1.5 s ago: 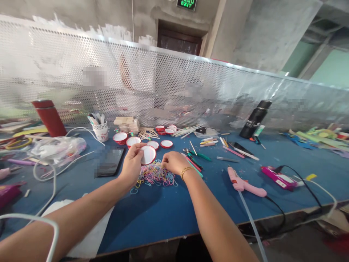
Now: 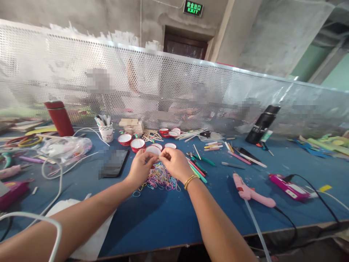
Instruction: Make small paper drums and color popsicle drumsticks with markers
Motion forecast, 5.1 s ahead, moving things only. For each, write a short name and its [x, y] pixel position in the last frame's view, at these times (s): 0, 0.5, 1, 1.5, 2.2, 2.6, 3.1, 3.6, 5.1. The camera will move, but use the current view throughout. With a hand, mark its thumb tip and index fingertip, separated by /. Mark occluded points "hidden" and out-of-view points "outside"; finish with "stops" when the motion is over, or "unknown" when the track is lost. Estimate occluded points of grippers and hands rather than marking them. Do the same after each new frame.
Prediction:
red and white paper cup drum: [153, 152] [152, 154] [153, 157] [158, 162] [158, 162] [158, 162] [158, 158] [156, 158] [161, 165]
yellow rubber band: [159, 157] [152, 164] [167, 157] [157, 162] [157, 162] [156, 162] hidden hidden hidden
left hand: [159, 157]/[158, 160] [153, 157]/[154, 162] [156, 160]/[153, 150] [158, 155]/[155, 154] [160, 155]/[155, 154] [160, 157]/[154, 157] [157, 153]/[153, 152] [157, 152]/[153, 151] [160, 159]/[158, 156]
right hand: [161, 158]/[161, 160] [157, 165]/[153, 164] [156, 164]/[161, 141] [151, 174]/[156, 152] [151, 176]/[156, 153] [150, 176]/[155, 154] [149, 174]/[154, 150] [157, 156]/[153, 151] [163, 148]/[161, 151]

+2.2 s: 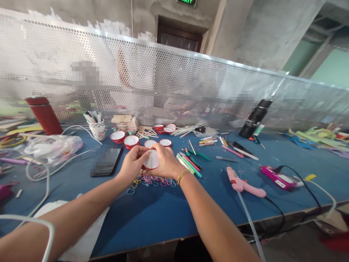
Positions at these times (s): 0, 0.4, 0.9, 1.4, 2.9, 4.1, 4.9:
left hand: [153, 152]/[148, 151] [154, 153]/[148, 154] [150, 150]/[146, 149] [150, 149]/[146, 148] [153, 156]/[152, 153] [153, 156]/[152, 151] [159, 165]/[156, 148]
right hand: [145, 174]/[149, 150] [143, 174]/[149, 151] [143, 171]/[148, 147] [150, 153]/[146, 148] [156, 145]/[155, 148] [151, 151]/[151, 154] [160, 142]/[164, 150]

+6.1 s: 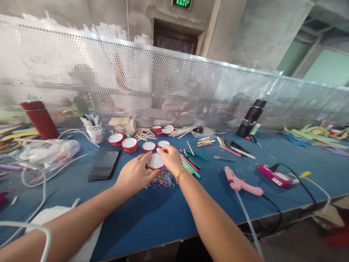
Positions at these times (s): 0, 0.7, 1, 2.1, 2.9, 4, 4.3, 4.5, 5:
red and white paper cup drum: [155, 162] [155, 164] [155, 164] [156, 161] [152, 165] [152, 168] [152, 168] [152, 167] [144, 152]
left hand: [158, 168]/[153, 154] [156, 169]/[153, 160] [156, 169]/[153, 159] [156, 168]/[153, 154] [152, 155]/[146, 163] [154, 158]/[145, 166] [152, 158]/[145, 166] [152, 156]/[147, 164] [144, 149]/[140, 155]
right hand: [157, 148]/[161, 156] [157, 153]/[160, 159] [157, 152]/[160, 158] [157, 148]/[160, 155] [151, 150]/[155, 156] [150, 153]/[154, 158] [149, 154]/[154, 159] [150, 152]/[154, 157] [157, 146]/[157, 153]

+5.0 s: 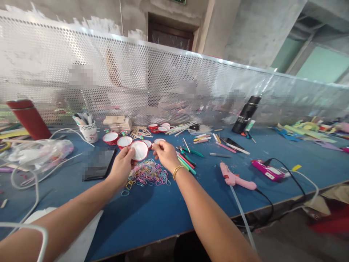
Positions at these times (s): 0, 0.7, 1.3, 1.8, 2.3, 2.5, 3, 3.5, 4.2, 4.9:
left hand: [139, 147]/[135, 154] [139, 152]/[136, 151] [137, 150]/[135, 148] [140, 150]/[136, 152] [136, 148]/[133, 150] [136, 148]/[133, 151] [134, 148]/[132, 150] [135, 149]/[133, 150] [138, 153]/[133, 146] [141, 158]/[141, 157]
right hand: [152, 144]/[153, 151] [156, 159]/[152, 159] [155, 160]/[152, 160] [153, 154]/[153, 155] [153, 161]/[150, 161] [149, 166]/[145, 166] [144, 169]/[140, 171] [163, 170]/[157, 168] [153, 168]/[153, 167] [148, 159]/[148, 155]

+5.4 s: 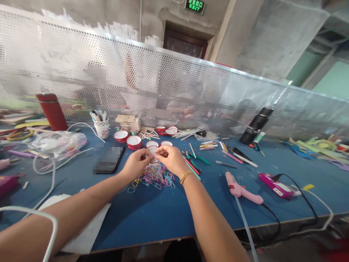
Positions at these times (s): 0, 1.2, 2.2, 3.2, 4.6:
red and white paper cup drum: [153, 154] [149, 148] [151, 161] [156, 158] [154, 154]
pink rubber band: [154, 155] [162, 150] hidden hidden hidden
left hand: [154, 157]/[151, 159] [149, 149]/[146, 153] [151, 158]/[148, 153] [157, 157]/[149, 154] [157, 158]/[148, 149]
right hand: [155, 156]/[155, 154] [153, 155]/[157, 139] [144, 171]/[148, 152] [147, 170]/[154, 152] [158, 147]/[157, 150]

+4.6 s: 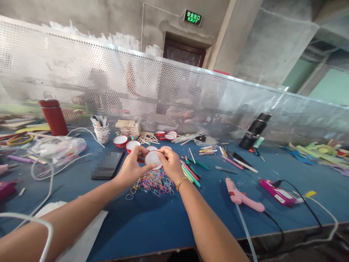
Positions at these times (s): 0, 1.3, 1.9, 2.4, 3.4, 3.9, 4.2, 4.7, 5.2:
red and white paper cup drum: [153, 160] [156, 157] [162, 153] [162, 153] [152, 163] [152, 163] [157, 157] [164, 153] [163, 153]
left hand: [156, 164]/[148, 155] [155, 161]/[153, 148] [155, 163]/[156, 153] [155, 165]/[156, 154] [145, 152]/[144, 146] [145, 153]/[145, 147] [152, 160]/[152, 151] [155, 163]/[154, 152] [153, 159]/[150, 154]
right hand: [158, 153]/[156, 155] [162, 151]/[160, 152] [169, 148]/[167, 150] [169, 148]/[166, 150] [155, 155]/[153, 156] [155, 155]/[153, 156] [161, 151]/[160, 153] [169, 148]/[167, 150] [168, 148]/[167, 150]

